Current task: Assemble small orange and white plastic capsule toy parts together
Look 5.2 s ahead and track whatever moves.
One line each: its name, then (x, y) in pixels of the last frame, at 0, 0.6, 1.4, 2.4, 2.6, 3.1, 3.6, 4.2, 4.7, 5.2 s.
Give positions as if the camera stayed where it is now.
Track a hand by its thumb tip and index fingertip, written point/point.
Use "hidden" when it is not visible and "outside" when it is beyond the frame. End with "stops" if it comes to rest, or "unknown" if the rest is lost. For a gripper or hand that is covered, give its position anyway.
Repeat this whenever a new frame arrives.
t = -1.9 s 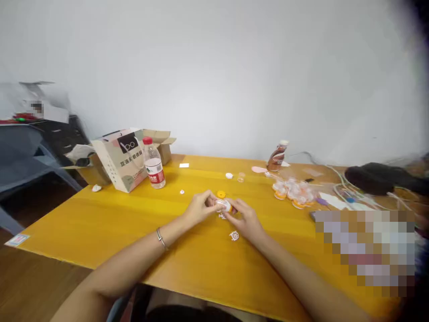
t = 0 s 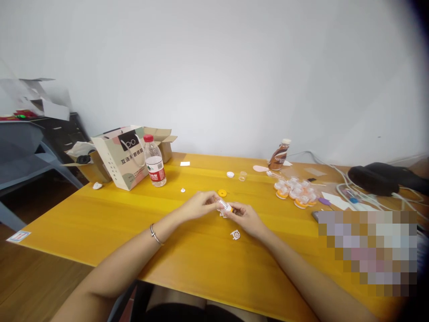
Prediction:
assembled clear-domed capsule toy: (225, 207) (243, 192) hidden (276, 192) stops
orange round toy base: (223, 192) (223, 192) (223, 192) (223, 192) (222, 191) (214, 220) (215, 221) (215, 222) (218, 222) (219, 222)
small white disc gear: (183, 190) (183, 190) (183, 190) (214, 222) (214, 222) hidden hidden hidden hidden hidden
left hand: (222, 203)/(222, 202) (226, 207)/(227, 193) (183, 190)/(183, 188) (222, 197)/(221, 193) (226, 195)/(225, 192) (219, 231)/(220, 221) (208, 202)/(210, 203) (212, 208)/(211, 208) (216, 223)/(217, 222) (218, 225)/(218, 225)
right hand: (225, 213)/(220, 208) (241, 198)/(241, 194) unknown

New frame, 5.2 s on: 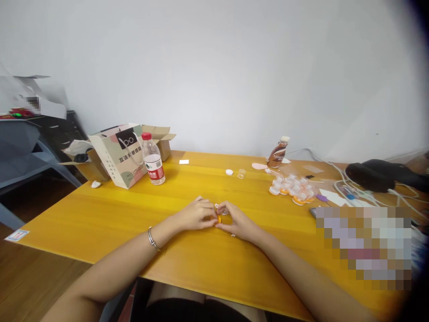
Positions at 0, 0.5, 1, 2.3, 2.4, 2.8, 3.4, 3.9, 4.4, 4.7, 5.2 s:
orange round toy base: (218, 219) (218, 219) (217, 220) (218, 207) (220, 205) (227, 199) (222, 202) (221, 204) (228, 202) (229, 202) (226, 204)
tiny white wheel: (191, 214) (191, 214) (191, 214) (191, 214) (191, 214) (191, 215) (215, 203) hidden hidden hidden hidden
tiny white wheel: (183, 215) (183, 215) (183, 215) (183, 215) (183, 215) (183, 215) hidden hidden hidden (183, 216) (194, 211)
left hand: (217, 222)/(217, 222) (218, 220)/(216, 219) (217, 221)/(216, 220) (212, 200)/(214, 201) (206, 200)/(207, 200) (192, 218)/(193, 213) (213, 205)/(217, 205) (218, 209)/(218, 210) (206, 200)/(209, 202) (183, 219)/(183, 212) (182, 213)/(184, 212)
right hand: (218, 225)/(218, 213) (218, 224)/(217, 213) (228, 203)/(229, 198) (220, 209)/(219, 202) (222, 207)/(221, 201) (229, 201)/(228, 195) (224, 206)/(223, 197) (222, 209)/(221, 201) (228, 204)/(230, 197) (229, 204)/(231, 197) (226, 206)/(227, 199)

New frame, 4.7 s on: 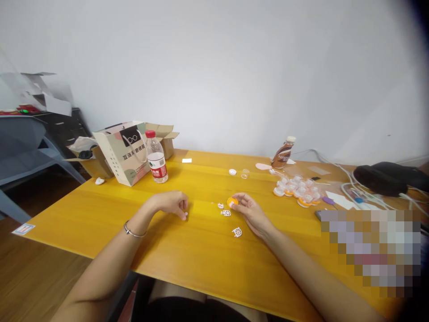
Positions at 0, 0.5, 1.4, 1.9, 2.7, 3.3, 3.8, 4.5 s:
orange round toy base: (232, 202) (229, 204) (223, 210) (221, 212) (237, 195) (238, 194) (235, 196) (228, 202)
tiny white wheel: (186, 215) (196, 211) (217, 203) hidden hidden hidden hidden hidden
white round toy cap: (233, 172) (233, 172) (233, 172) (233, 172) (233, 172) (233, 172) (224, 182) (223, 198)
left hand: (185, 218)/(185, 211) (184, 211)/(187, 211) (217, 204)/(219, 201) (221, 207)/(222, 208) (217, 200)/(222, 196) (227, 178)/(233, 173) (224, 181)/(223, 183) (223, 201)/(227, 192)
right hand: (232, 204)/(235, 198) (229, 207)/(230, 199) (223, 212)/(221, 206) (220, 215)/(223, 204) (236, 197)/(239, 192) (237, 198)/(243, 191) (233, 200)/(239, 192) (226, 206)/(229, 197)

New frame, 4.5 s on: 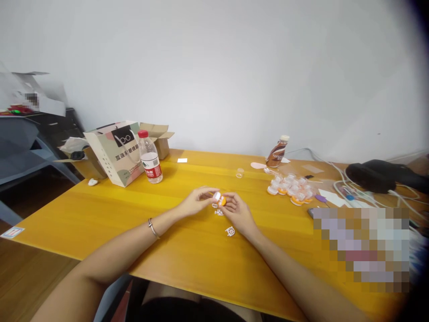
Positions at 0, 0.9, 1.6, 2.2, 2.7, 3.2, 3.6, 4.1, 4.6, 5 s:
orange round toy base: (222, 201) (221, 202) (221, 203) (213, 226) (213, 234) stops
white round toy cap: (217, 197) (218, 200) (219, 202) (213, 222) (213, 230) stops
white lattice toy piece: (219, 213) (219, 213) (219, 213) (219, 213) (219, 213) (217, 211) (225, 207) (224, 203) (219, 201) (220, 203)
left hand: (217, 200)/(221, 191) (220, 204)/(222, 195) (221, 207)/(222, 197) (212, 231)/(217, 227) (219, 214)/(217, 213) (215, 208)/(217, 209) (212, 206)/(212, 206) (211, 205)/(218, 200) (216, 201)/(220, 197) (219, 204)/(220, 200)
right hand: (219, 205)/(223, 196) (219, 206)/(221, 197) (223, 209)/(220, 197) (231, 217)/(233, 212) (227, 218)/(230, 218) (219, 213)/(217, 215) (227, 205)/(219, 199) (225, 202)/(227, 200) (224, 203)/(224, 199) (223, 203)/(221, 199)

